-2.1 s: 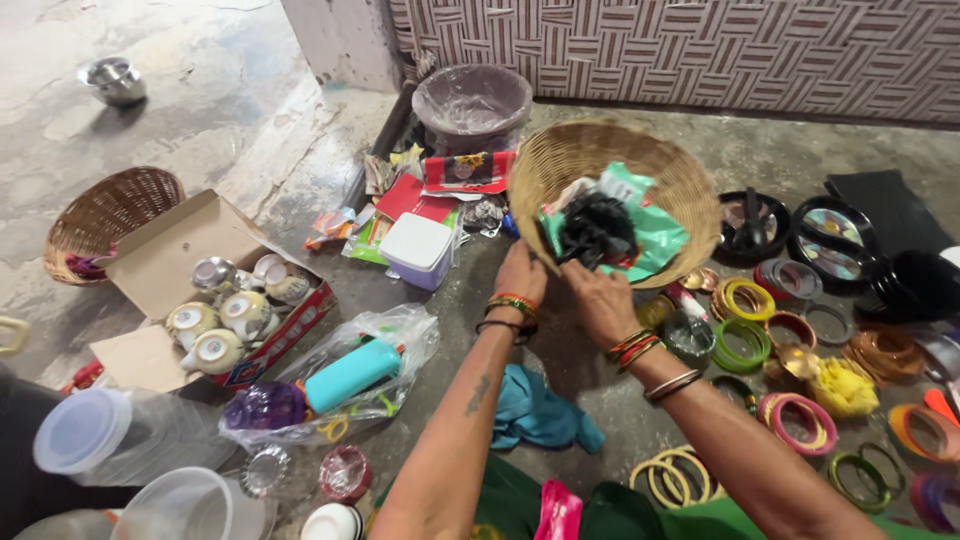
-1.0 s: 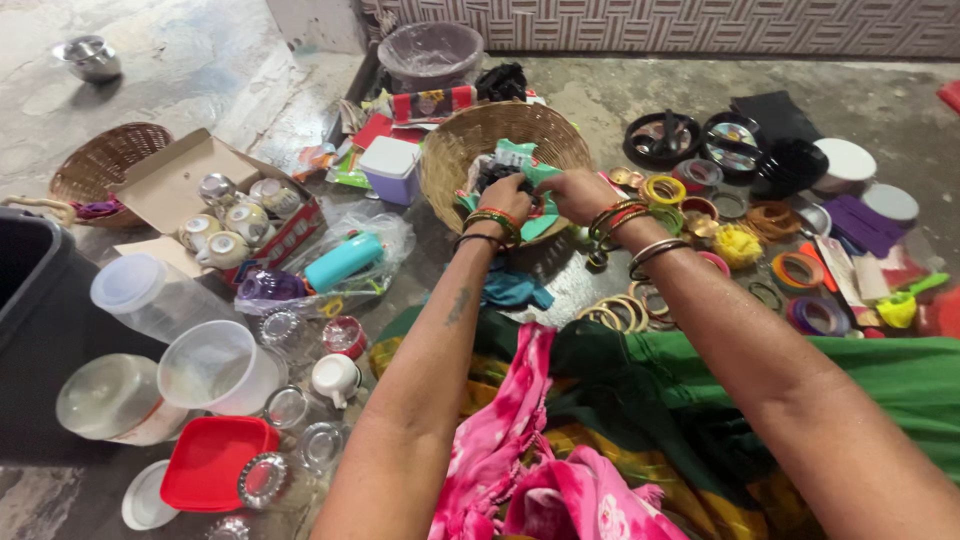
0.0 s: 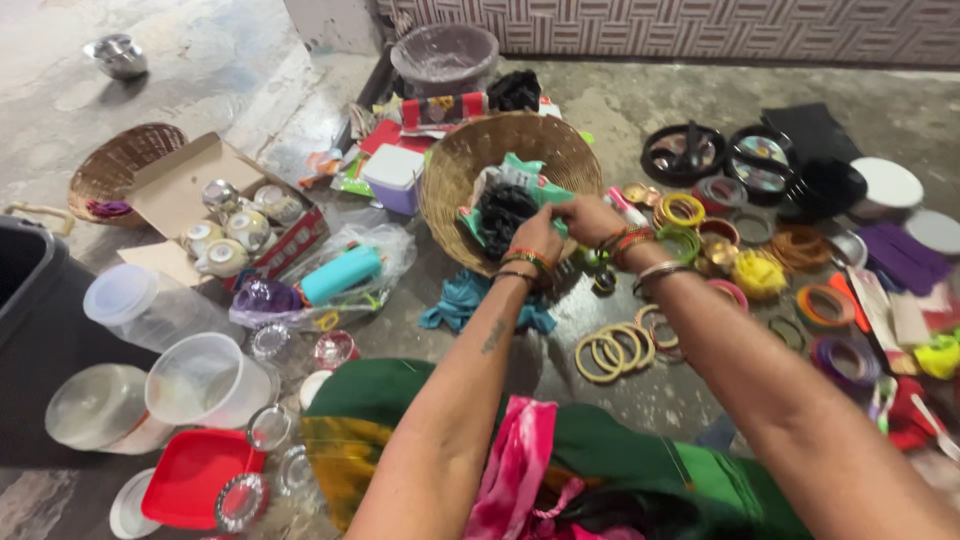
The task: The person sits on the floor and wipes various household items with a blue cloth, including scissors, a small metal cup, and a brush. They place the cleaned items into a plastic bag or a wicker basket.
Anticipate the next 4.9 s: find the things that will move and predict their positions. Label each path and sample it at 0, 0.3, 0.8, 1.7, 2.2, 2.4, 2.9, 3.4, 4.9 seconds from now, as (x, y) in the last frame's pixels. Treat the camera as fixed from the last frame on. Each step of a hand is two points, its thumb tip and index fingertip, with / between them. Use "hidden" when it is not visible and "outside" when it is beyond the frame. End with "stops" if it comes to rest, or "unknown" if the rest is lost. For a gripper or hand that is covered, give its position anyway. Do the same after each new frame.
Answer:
large light wicker basket: (510, 192) (508, 186) (518, 168) (632, 56) stops
green plastic packet: (522, 192) (524, 185) (536, 187) (644, 71) (636, 78) stops
crumpled black plastic bag: (506, 213) (499, 188) (507, 174) (612, 47) stops
small dark bottle with white cap: hidden hidden hidden (550, 132) (547, 137) (545, 139) (584, 71) (616, 76) (610, 62)
white plastic bag: (486, 183) (482, 176) (493, 163) (613, 50) stops
left hand: (552, 226)/(553, 210) (531, 231)/(525, 198) (517, 257)/(515, 212) (599, 140)/(598, 103) (551, 150)/(549, 124) (539, 155)/(535, 133) (574, 97)/(571, 72) (592, 111)/(590, 91) (536, 147)/(543, 138)
right hand: (570, 224)/(548, 213) (536, 228)/(525, 198) (531, 252)/(516, 228) (618, 117)/(608, 108) (572, 120)/(567, 107) (558, 144)/(556, 135) (599, 87)/(595, 75) (622, 106)/(621, 100) (567, 140)/(567, 127)

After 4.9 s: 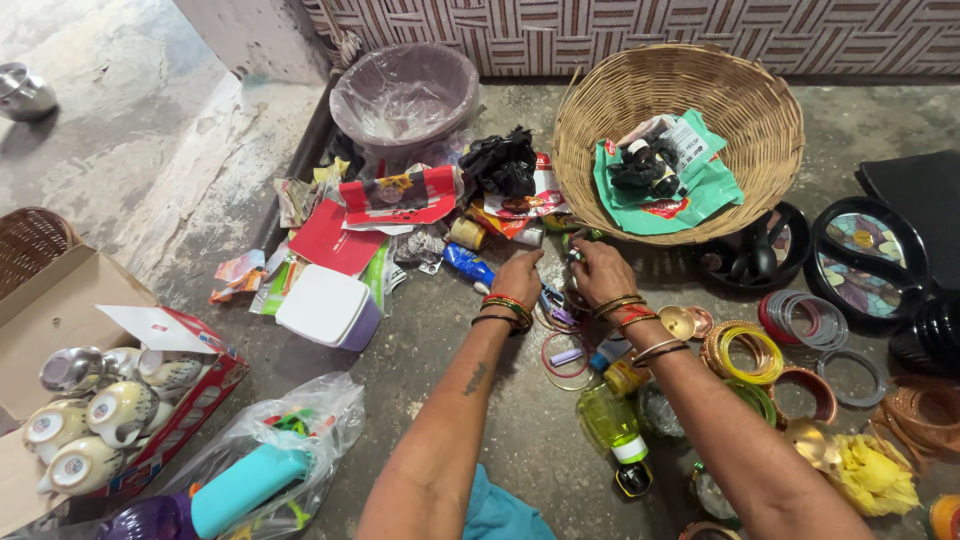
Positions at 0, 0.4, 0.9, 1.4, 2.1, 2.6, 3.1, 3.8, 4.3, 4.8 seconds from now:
large light wicker basket: (678, 143) (682, 138) (684, 133) (652, 169) (476, 496) (467, 469) stops
green plastic packet: (682, 180) (687, 176) (687, 171) (662, 209) (524, 448) (522, 408) (519, 412) (532, 381) (505, 337) (470, 406)
crumpled black plastic bag: (643, 171) (644, 166) (652, 160) (620, 202) (455, 519) (473, 428) (485, 436) hidden hidden hidden
small dark bottle with white cap: (643, 148) (643, 144) (646, 138) (607, 167) (488, 423) (488, 366) (491, 361) hidden hidden hidden
white plastic bag: (650, 129) (653, 127) (656, 123) (614, 145) (458, 402) (480, 354) (480, 354) (480, 354) (507, 413) (489, 408)
left hand: (531, 268)/(541, 250) (551, 254)/(558, 236) (579, 249)/(574, 212) (561, 278)/(576, 240) outside/(454, 518) (449, 417)/(426, 401) (474, 392)/(459, 376) (465, 360)/(481, 354) (464, 385)/(451, 367) (438, 351)/(438, 342)
right hand: (576, 264)/(577, 243) (588, 239)/(584, 219) (611, 222)/(623, 176) (606, 288)/(593, 269) (472, 524)/(476, 503) (480, 401)/(509, 368) (499, 394)/(523, 367) (531, 378)/(549, 342) (506, 368)/(529, 316) (482, 440)/(467, 385)

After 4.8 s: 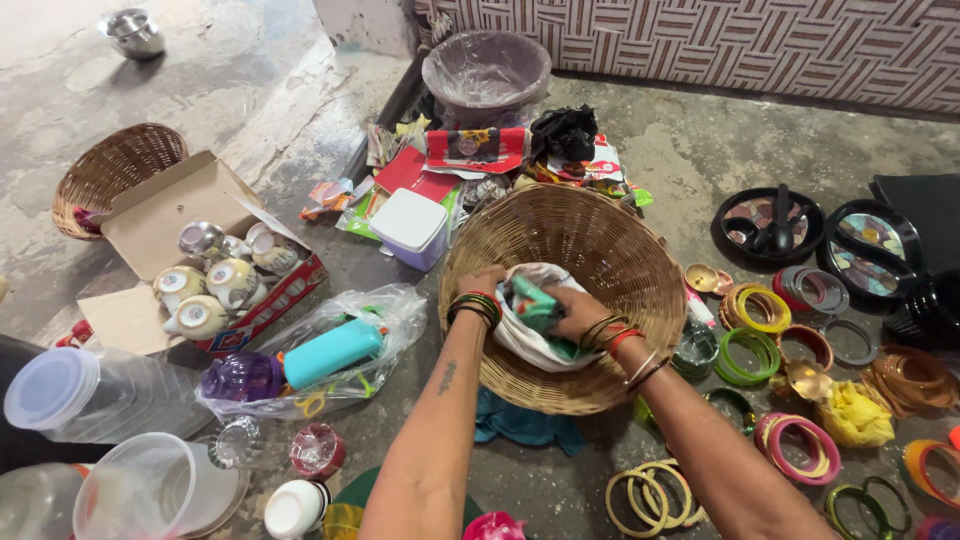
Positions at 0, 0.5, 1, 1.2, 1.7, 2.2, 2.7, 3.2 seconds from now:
green plastic packet: (535, 301) (552, 298) (561, 302) (567, 293) (561, 265) (548, 274) (555, 282) (555, 282)
white plastic bag: (540, 322) (557, 303) (549, 307) (556, 298) (576, 277) (569, 272) (564, 277) (560, 279)
left hand: (505, 268)/(503, 264) (534, 247)/(523, 240) (569, 298)/(556, 288) (561, 304)/(557, 290) (540, 279)/(540, 268) (518, 280)/(521, 218) (522, 298)/(536, 287) (506, 289)/(477, 244)
right hand: (541, 331)/(532, 288) (578, 252)/(589, 248) (595, 280)/(608, 278) (602, 270)/(603, 268) (554, 290)/(555, 273) (543, 274)/(541, 245) (568, 240)/(560, 214) (619, 244)/(632, 196)

